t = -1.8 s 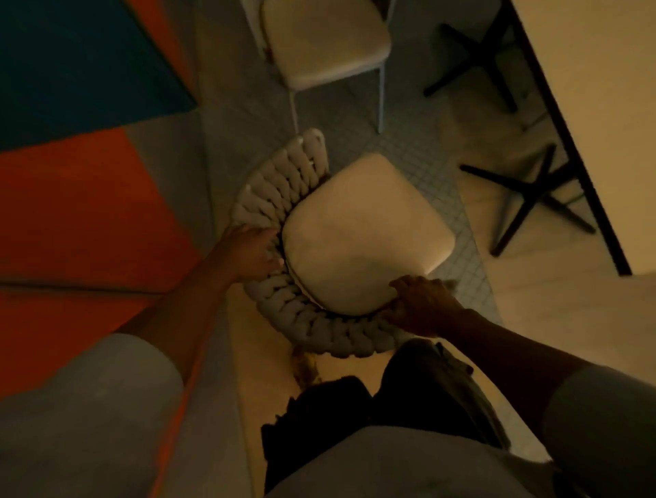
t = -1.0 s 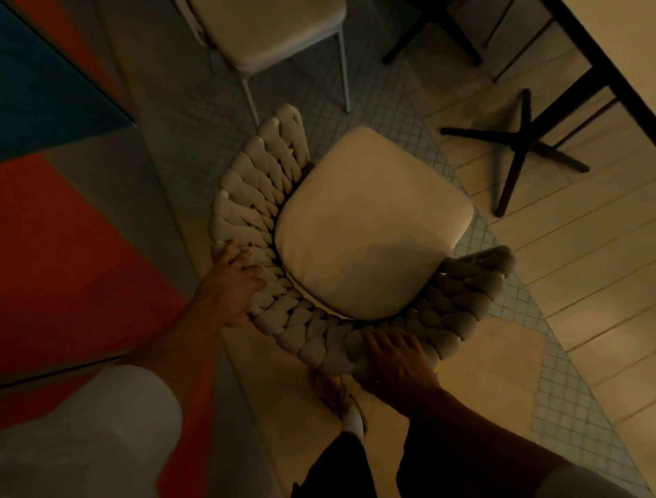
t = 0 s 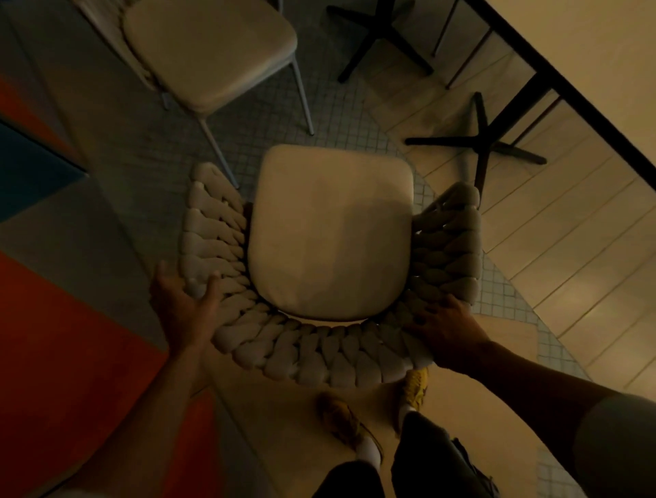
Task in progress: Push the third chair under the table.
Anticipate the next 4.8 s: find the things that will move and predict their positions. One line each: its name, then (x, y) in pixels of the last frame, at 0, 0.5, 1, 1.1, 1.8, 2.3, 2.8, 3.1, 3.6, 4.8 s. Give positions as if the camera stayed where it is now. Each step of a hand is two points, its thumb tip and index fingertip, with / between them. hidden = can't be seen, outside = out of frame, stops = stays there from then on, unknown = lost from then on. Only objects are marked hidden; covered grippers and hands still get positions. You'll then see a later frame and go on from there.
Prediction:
beige woven-back armchair: (330, 257) (330, 248) (324, 242) (319, 237) (325, 230) (326, 229) (336, 222) stops
left hand: (219, 280)/(173, 265) (213, 269)/(190, 283) (206, 257)/(182, 271) (200, 246)/(176, 260) (214, 206)/(194, 219) (220, 216)/(191, 223) (232, 191)/(205, 155) (229, 193)/(210, 152) (229, 192)/(209, 154) (232, 163)/(212, 162)
right hand: (425, 350)/(405, 326) (448, 257)/(485, 246) (448, 258)/(466, 268) (441, 258)/(457, 270) (438, 274)/(462, 288) (447, 268)/(486, 264) (448, 281)/(490, 286) (449, 284)/(491, 291) (447, 283)/(485, 290) (443, 286)/(477, 296)

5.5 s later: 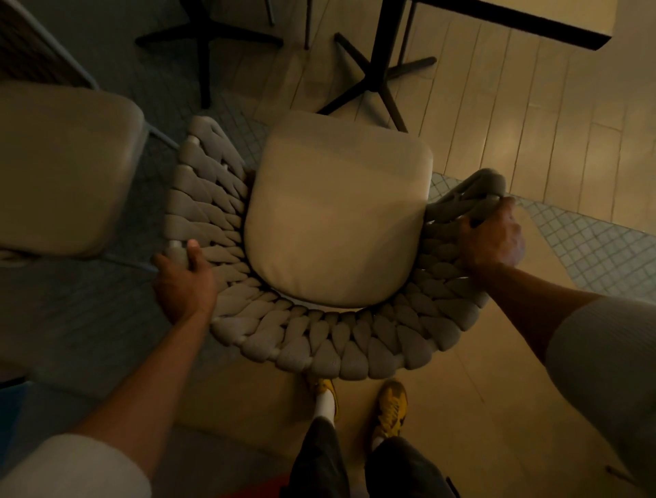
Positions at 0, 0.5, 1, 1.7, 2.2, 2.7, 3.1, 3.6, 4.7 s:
beige woven-back armchair: (333, 238) (333, 234) (330, 227) (330, 222) (329, 210) (332, 184) (327, 169) (330, 148) (336, 145)
left hand: (190, 242)/(171, 259) (209, 244)/(172, 215) (313, 337)/(301, 317) (271, 336)/(273, 320) (272, 307)/(273, 293) (274, 265)/(278, 250) (272, 238)/(280, 223) (266, 204)/(273, 193) (263, 192)/(276, 184)
right hand: (467, 218)/(500, 204) (449, 210)/(501, 193) (335, 362)/(363, 330) (336, 361)/(371, 332) (334, 334)/(366, 305) (331, 281)/(361, 266) (327, 254)/(355, 240) (314, 214)/(346, 207) (316, 207)/(337, 195)

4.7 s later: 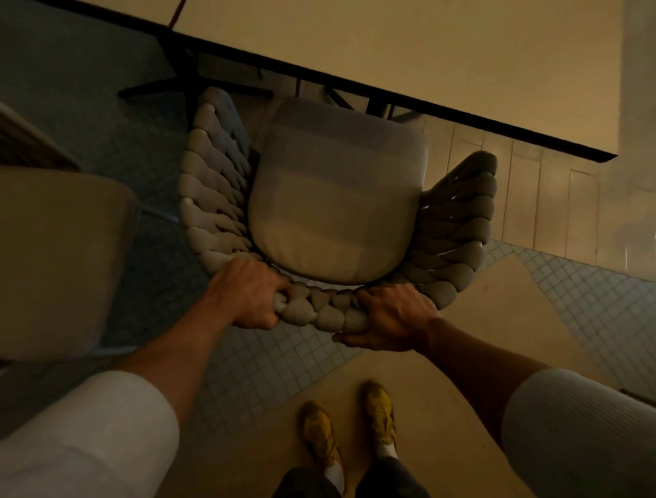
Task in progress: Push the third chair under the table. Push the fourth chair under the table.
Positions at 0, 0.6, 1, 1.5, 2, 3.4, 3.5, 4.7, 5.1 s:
beige woven-back armchair: (335, 211) (334, 204) (312, 229) stops
left hand: (278, 312)/(289, 294) (277, 345)/(278, 292) (207, 385)/(170, 306) outside outside outside outside outside outside
right hand: (339, 336)/(355, 306) (368, 341)/(368, 316) (347, 342)/(337, 276) outside/(88, 374) outside outside outside outside outside

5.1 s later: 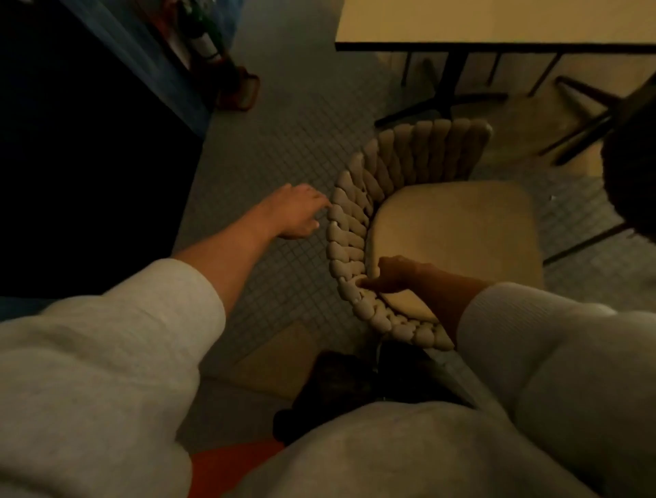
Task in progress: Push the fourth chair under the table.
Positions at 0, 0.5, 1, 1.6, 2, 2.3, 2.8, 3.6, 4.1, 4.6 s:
beige woven-back armchair: (439, 236) (439, 238) (438, 245) (439, 244) (439, 244) (435, 245) (450, 253) (453, 245) stops
left hand: (319, 226)/(329, 202) (325, 201)/(343, 181) (327, 206)/(358, 199) (329, 201)/(354, 197) (330, 199)/(347, 203) (323, 224)/(342, 223) (346, 259)/(371, 254) (381, 306)/(385, 284) (379, 208)/(377, 204) (384, 206)/(362, 189)
right hand: (357, 280)/(380, 270) (342, 267)/(364, 272) (326, 263)/(355, 264) (336, 283)/(351, 270) (341, 291)/(352, 271) (360, 312)/(366, 285) (403, 338)/(399, 311) (461, 364)/(457, 338) (478, 309)/(478, 306) (529, 345)/(543, 372)

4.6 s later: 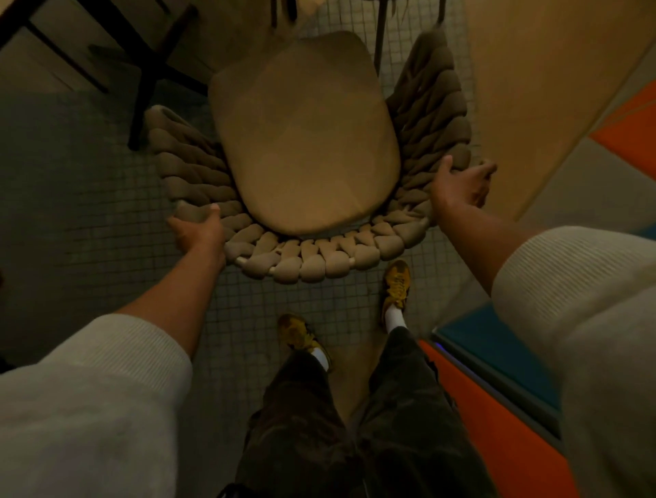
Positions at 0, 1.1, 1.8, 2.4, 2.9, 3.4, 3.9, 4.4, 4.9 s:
beige woven-back armchair: (308, 159) (320, 148) (332, 124) (309, 102) (298, 95) (300, 94) (307, 93) (309, 98) (310, 116)
left hand: (216, 204)/(178, 214) (226, 222)/(189, 238) (246, 212)/(213, 236) (222, 190)/(193, 222) (223, 184)/(197, 214) (223, 183)/(201, 214) (230, 187)/(203, 214) (241, 192)/(224, 220) (260, 221)/(252, 249)
right hand: (450, 158)/(480, 163) (452, 134)/(479, 139) (453, 92)/(485, 87) (422, 58)/(456, 42) (416, 56)/(450, 39) (417, 53)/(451, 37) (417, 55)/(447, 43) (416, 52)/(448, 40) (411, 54)/(441, 39)

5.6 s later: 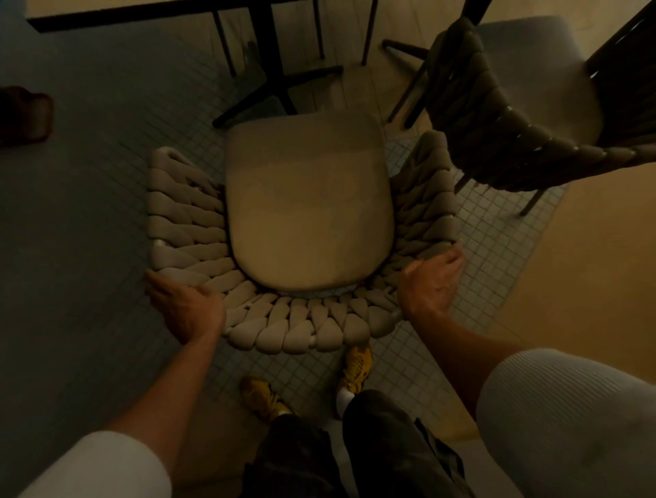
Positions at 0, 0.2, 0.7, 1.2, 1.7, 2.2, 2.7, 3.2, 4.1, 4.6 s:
beige woven-back armchair: (308, 228) (307, 229) (306, 229) (308, 228) (306, 221) (305, 212) (302, 192) (294, 173) (292, 166) (292, 166)
left hand: (198, 290)/(148, 276) (209, 299)/(163, 271) (296, 327)/(273, 328) (282, 351)/(293, 320) (278, 348)/(285, 320) (257, 328)/(274, 302) (282, 307)/(274, 278) (288, 284)/(269, 263) (276, 271)/(271, 247) (276, 270)/(266, 243)
right hand: (420, 258)/(463, 243) (414, 271)/(454, 237) (355, 335)/(374, 307) (368, 345)/(375, 302) (371, 330)/(369, 297) (369, 316)/(368, 285) (363, 288)/(361, 261) (356, 266)/(353, 241) (356, 255)/(351, 231) (355, 253)/(350, 230)

